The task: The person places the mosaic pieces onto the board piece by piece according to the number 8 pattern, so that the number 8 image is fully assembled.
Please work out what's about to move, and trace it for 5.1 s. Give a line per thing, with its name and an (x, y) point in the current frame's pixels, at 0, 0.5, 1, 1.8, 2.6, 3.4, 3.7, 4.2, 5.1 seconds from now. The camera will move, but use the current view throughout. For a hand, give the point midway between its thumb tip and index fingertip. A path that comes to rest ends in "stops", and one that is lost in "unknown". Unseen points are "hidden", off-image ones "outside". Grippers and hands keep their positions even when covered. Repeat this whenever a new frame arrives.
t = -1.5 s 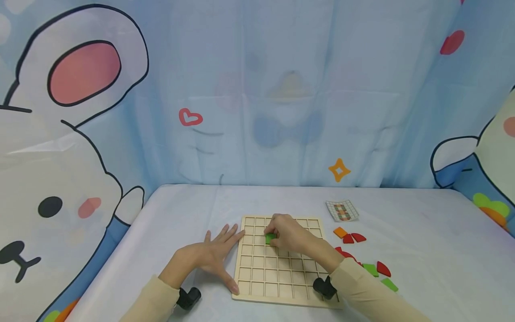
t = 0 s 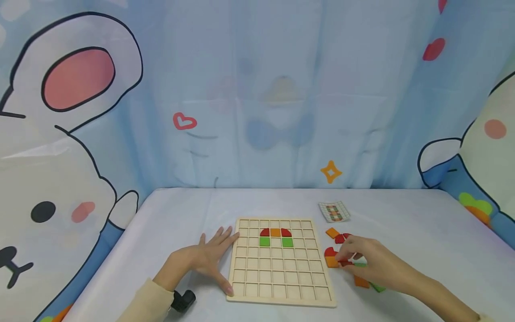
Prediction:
red quarter-circle tile: (346, 264) (346, 264) (349, 267) (349, 265) (348, 267) (278, 247) (266, 251) stops
right hand: (350, 264) (368, 273) (357, 269) (354, 264) (354, 265) (288, 243) (277, 245) stops

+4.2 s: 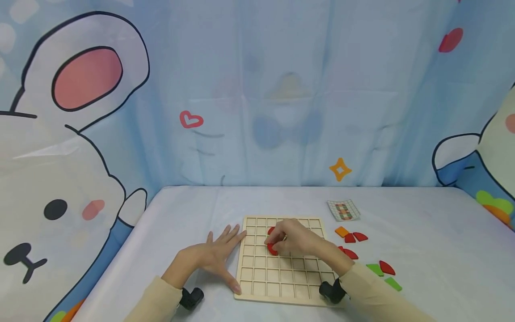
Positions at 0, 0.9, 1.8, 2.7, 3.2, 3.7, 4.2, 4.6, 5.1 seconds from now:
right hand: (283, 244) (285, 242) (284, 245) (281, 250) (284, 250) (288, 250) (354, 272) (375, 279) (378, 280)

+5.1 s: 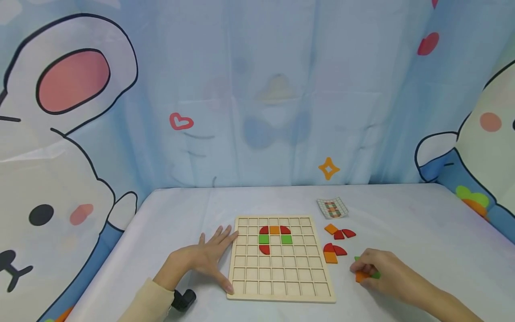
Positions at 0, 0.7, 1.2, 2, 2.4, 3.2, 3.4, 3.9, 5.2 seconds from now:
orange square tile: (362, 276) (362, 276) (346, 267) (282, 245) (276, 249) stops
right hand: (366, 274) (367, 273) (351, 267) (291, 243) (284, 245) (287, 243) (287, 242) (286, 244) (369, 254)

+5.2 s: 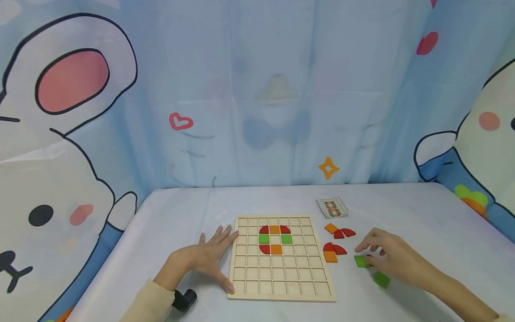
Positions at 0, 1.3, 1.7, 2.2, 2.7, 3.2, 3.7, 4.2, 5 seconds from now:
red quarter-circle tile: hidden (372, 257) (374, 258) (356, 243) (316, 236) (295, 243) (289, 249) stops
right hand: (369, 253) (377, 255) (379, 255) (360, 242) (320, 238) (301, 245) stops

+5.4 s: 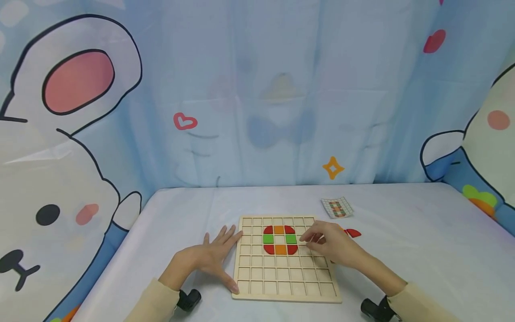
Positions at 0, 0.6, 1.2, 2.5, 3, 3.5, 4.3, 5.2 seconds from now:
orange square tile: (336, 258) (336, 258) (336, 257) (339, 258) (339, 255) (305, 251) (282, 260) (282, 261)
right hand: (317, 243) (350, 259) (346, 257) (349, 257) (348, 255) (314, 248) (292, 254) (291, 255)

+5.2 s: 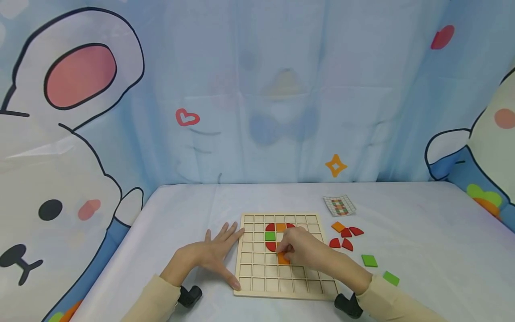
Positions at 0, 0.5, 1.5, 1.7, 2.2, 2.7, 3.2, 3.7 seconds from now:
right hand: (293, 253) (293, 254) (344, 243) (358, 241) stops

